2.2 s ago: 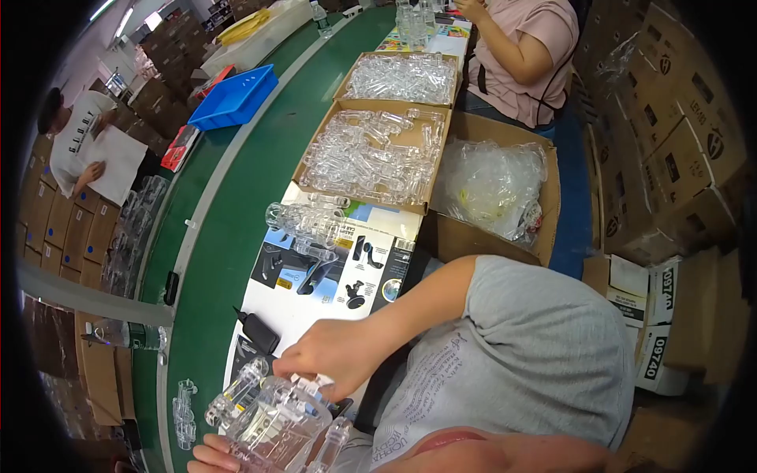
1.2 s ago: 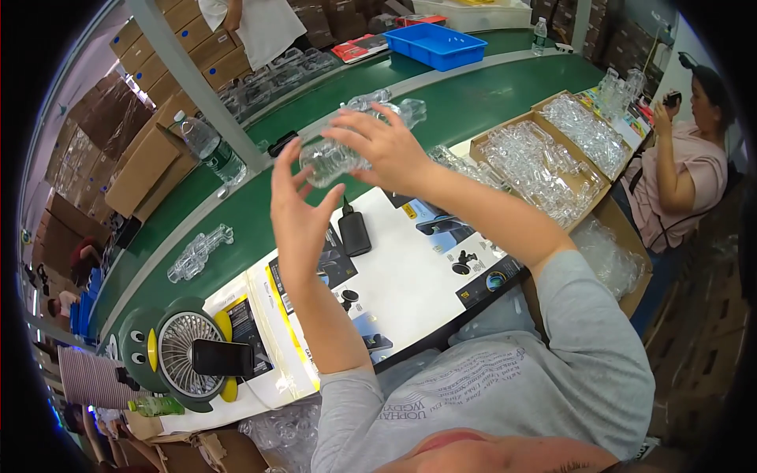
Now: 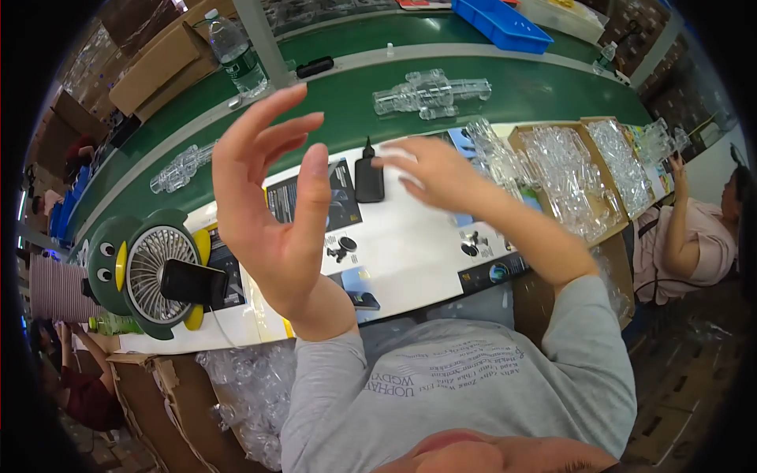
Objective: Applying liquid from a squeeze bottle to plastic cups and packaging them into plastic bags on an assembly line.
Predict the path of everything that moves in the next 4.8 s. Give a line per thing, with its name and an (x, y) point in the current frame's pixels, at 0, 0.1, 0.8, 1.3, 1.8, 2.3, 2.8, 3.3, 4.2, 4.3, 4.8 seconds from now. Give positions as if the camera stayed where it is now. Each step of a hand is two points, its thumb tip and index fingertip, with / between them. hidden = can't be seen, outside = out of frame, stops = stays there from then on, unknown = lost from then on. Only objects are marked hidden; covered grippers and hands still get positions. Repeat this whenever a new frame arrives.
clear plastic legs with round base: hidden hidden hidden (262, 391) (389, 303) (388, 283) (404, 275) (387, 296) (442, 196) (451, 191) (423, 190)
small clear plastic bag: hidden hidden hidden (264, 393) (389, 304) (383, 295) (395, 285) (381, 301) (450, 247) (469, 246) (448, 235)
left hand: (320, 146)/(277, 96) (328, 137)/(295, 80) (264, 383)/(261, 377) (277, 388)/(267, 383) (389, 309)/(371, 306) (333, 303)/(337, 297) (340, 303)/(335, 299) (352, 297)/(350, 274) (427, 171)/(428, 131) (441, 172)/(436, 131) (409, 159)/(412, 120)
right hand: (407, 177)/(380, 162) (410, 221)/(392, 210) (437, 231)/(431, 225) (442, 230)/(437, 225) (414, 335)/(384, 285) (424, 315)/(410, 270) (422, 301)/(412, 258) (426, 322)/(407, 284) (502, 236)/(510, 202) (494, 220)/(500, 188) (479, 200)/(479, 180)

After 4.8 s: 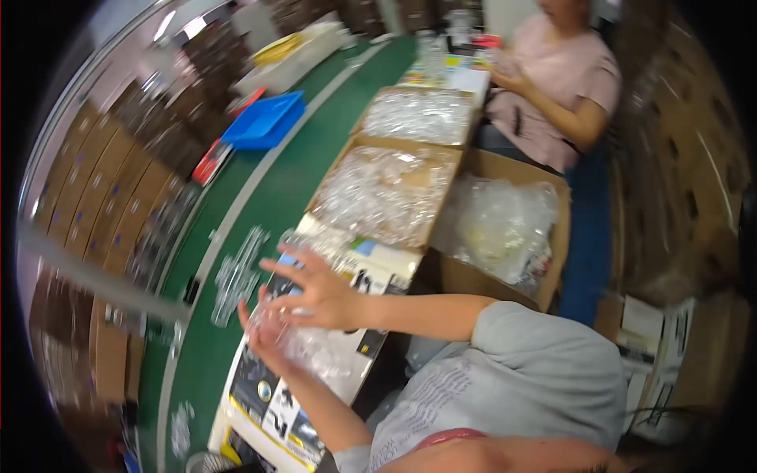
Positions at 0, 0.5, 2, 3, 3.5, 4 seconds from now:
clear plastic legs with round base: (282, 330) (257, 384) (240, 434) outside (236, 392) (248, 307)
small clear plastic bag: (311, 346) (287, 380) (480, 183) hidden hidden hidden
black squeeze bottle: (264, 343) (264, 343) (264, 343) (265, 338) (217, 276) (259, 217)
left hand: (250, 328)/(238, 297) (229, 401)/(215, 377) (209, 435)/(218, 449) outside (235, 395)/(223, 368) (267, 305)/(242, 291)
right hand: (289, 320)/(276, 311) (315, 376)/(286, 344) (496, 180)/(501, 168) (276, 342)/(265, 353) (219, 299)/(212, 274) (263, 161)/(248, 182)

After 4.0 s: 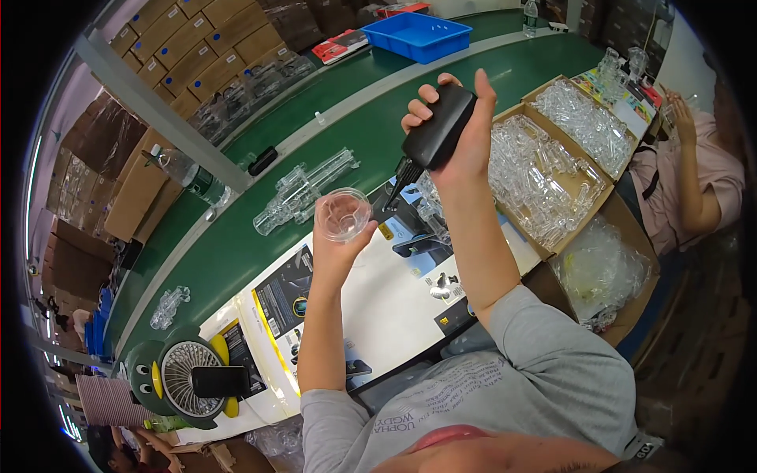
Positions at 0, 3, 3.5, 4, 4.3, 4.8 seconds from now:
clear plastic legs with round base: (344, 216) (361, 235) (366, 242) (373, 258) (380, 268) (388, 281)
black squeeze bottle: (439, 128) (459, 151) (456, 154) (453, 155) (452, 156) (445, 161)
left hand: (370, 225)/(347, 194) (365, 253)/(343, 211) (352, 244)/(351, 211) (358, 255)/(371, 227) (366, 261)/(385, 239) (374, 271)/(396, 257)
right hand: (482, 74)/(445, 82) (507, 82)/(480, 102) (504, 81)/(475, 104) unknown

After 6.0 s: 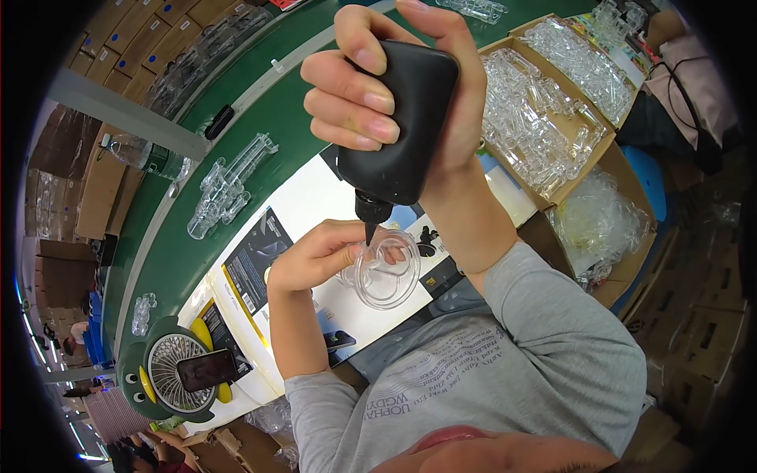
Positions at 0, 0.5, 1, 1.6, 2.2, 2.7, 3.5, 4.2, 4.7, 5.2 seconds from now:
clear plastic legs with round base: (382, 267) (376, 265) (215, 261) (219, 241) (422, 187) (431, 158) (430, 188) (399, 209) (393, 210) (378, 240)
black squeeze bottle: (396, 124) (399, 108) (268, 152) (304, 212) (304, 219) stops
clear plastic nutcracker torso: (418, 170) (418, 170) (418, 170) (418, 170) (418, 170) (418, 170) (397, 140) (370, 159) (327, 178) (359, 185)
left hand: (369, 252)/(369, 258) (362, 256)/(380, 244) (200, 256)/(200, 236) (198, 250)/(191, 210) (307, 221)/(275, 165) (288, 218)/(292, 187) (384, 243)/(377, 227) (408, 238)/(361, 219) (385, 236)/(375, 204) (380, 236)/(386, 213)
right hand: outside/(403, 45) outside/(407, 30) (272, 168)/(256, 148) (312, 237)/(276, 230) (410, 187)/(404, 157) (427, 144)/(414, 134) (426, 177)/(401, 150) (381, 214)/(369, 178) (370, 224)/(352, 195) (367, 224)/(348, 196)

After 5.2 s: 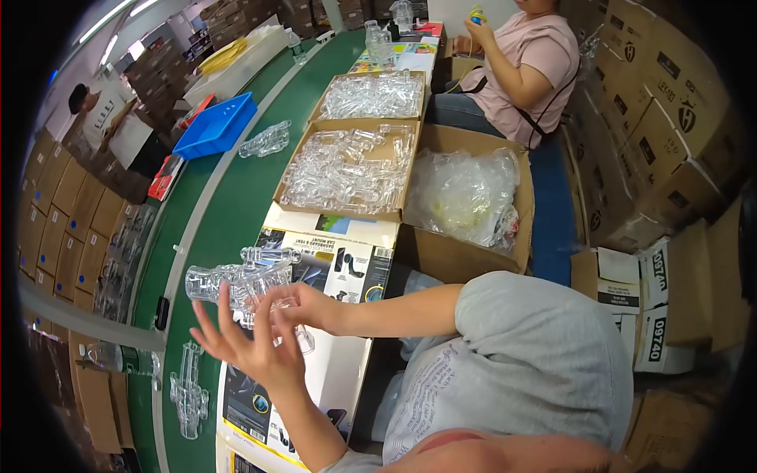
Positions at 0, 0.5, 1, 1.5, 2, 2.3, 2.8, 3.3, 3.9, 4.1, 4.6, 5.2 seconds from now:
clear plastic legs with round base: (289, 319) (289, 319) (285, 319) (298, 368) (258, 353) (273, 395) (270, 390) (272, 395) (279, 379) (236, 407) hidden hidden
clear plastic nutcracker torso: (240, 285) (247, 278) (216, 290) (218, 372) (220, 310) (207, 351) (204, 402) (211, 402) (217, 399) (237, 403) (251, 431) (232, 419)
left hand: (273, 309)/(268, 294) (271, 309)/(252, 295) (169, 359)/(166, 314) (185, 412)/(148, 360) (176, 342)/(170, 315) (156, 373)/(160, 352) (146, 442)/(125, 387) (152, 444)/(129, 375) (153, 431)/(141, 374) (232, 436)/(164, 385) (281, 456)/(199, 420) (228, 425)/(171, 398)
right hand: (271, 311)/(255, 304) (271, 308)/(258, 301) (287, 344)/(259, 327) (310, 380)/(279, 390) (293, 363)/(256, 341) (305, 366)/(272, 366) (300, 371)/(287, 369) (301, 385)/(291, 377) (324, 391)/(288, 360) (333, 376)/(292, 342) (337, 396)/(309, 375) (327, 381)/(297, 356)

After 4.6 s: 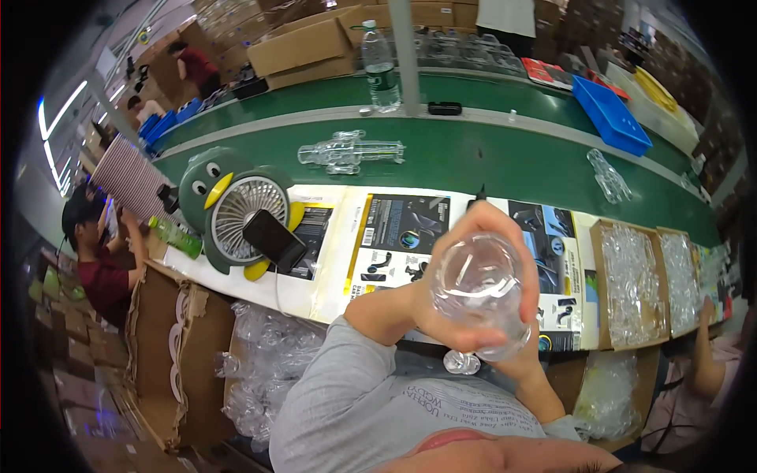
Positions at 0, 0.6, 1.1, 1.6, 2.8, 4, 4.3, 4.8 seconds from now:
clear plastic legs with round base: hidden hidden (577, 323) (568, 304) (550, 158) (504, 179) stops
clear plastic nutcracker torso: (478, 290) (487, 263) (453, 301) (468, 249) (501, 152) (466, 173) stops
bagged clear plastic part: hidden hidden hidden hidden hidden hidden (279, 419) (259, 412)
left hand: (498, 350)/(518, 248) (513, 281)/(504, 191) (358, 366)/(372, 211) (394, 234)/(412, 149) (271, 173)/(271, 141) (262, 327)/(263, 330) (279, 417)/(272, 412) (250, 391)/(245, 392)
right hand: (469, 338)/(484, 306) (483, 326)/(497, 289) (477, 319)/(499, 293) (488, 304)/(508, 270) (509, 164)/(487, 140) (507, 210)/(505, 198) stops

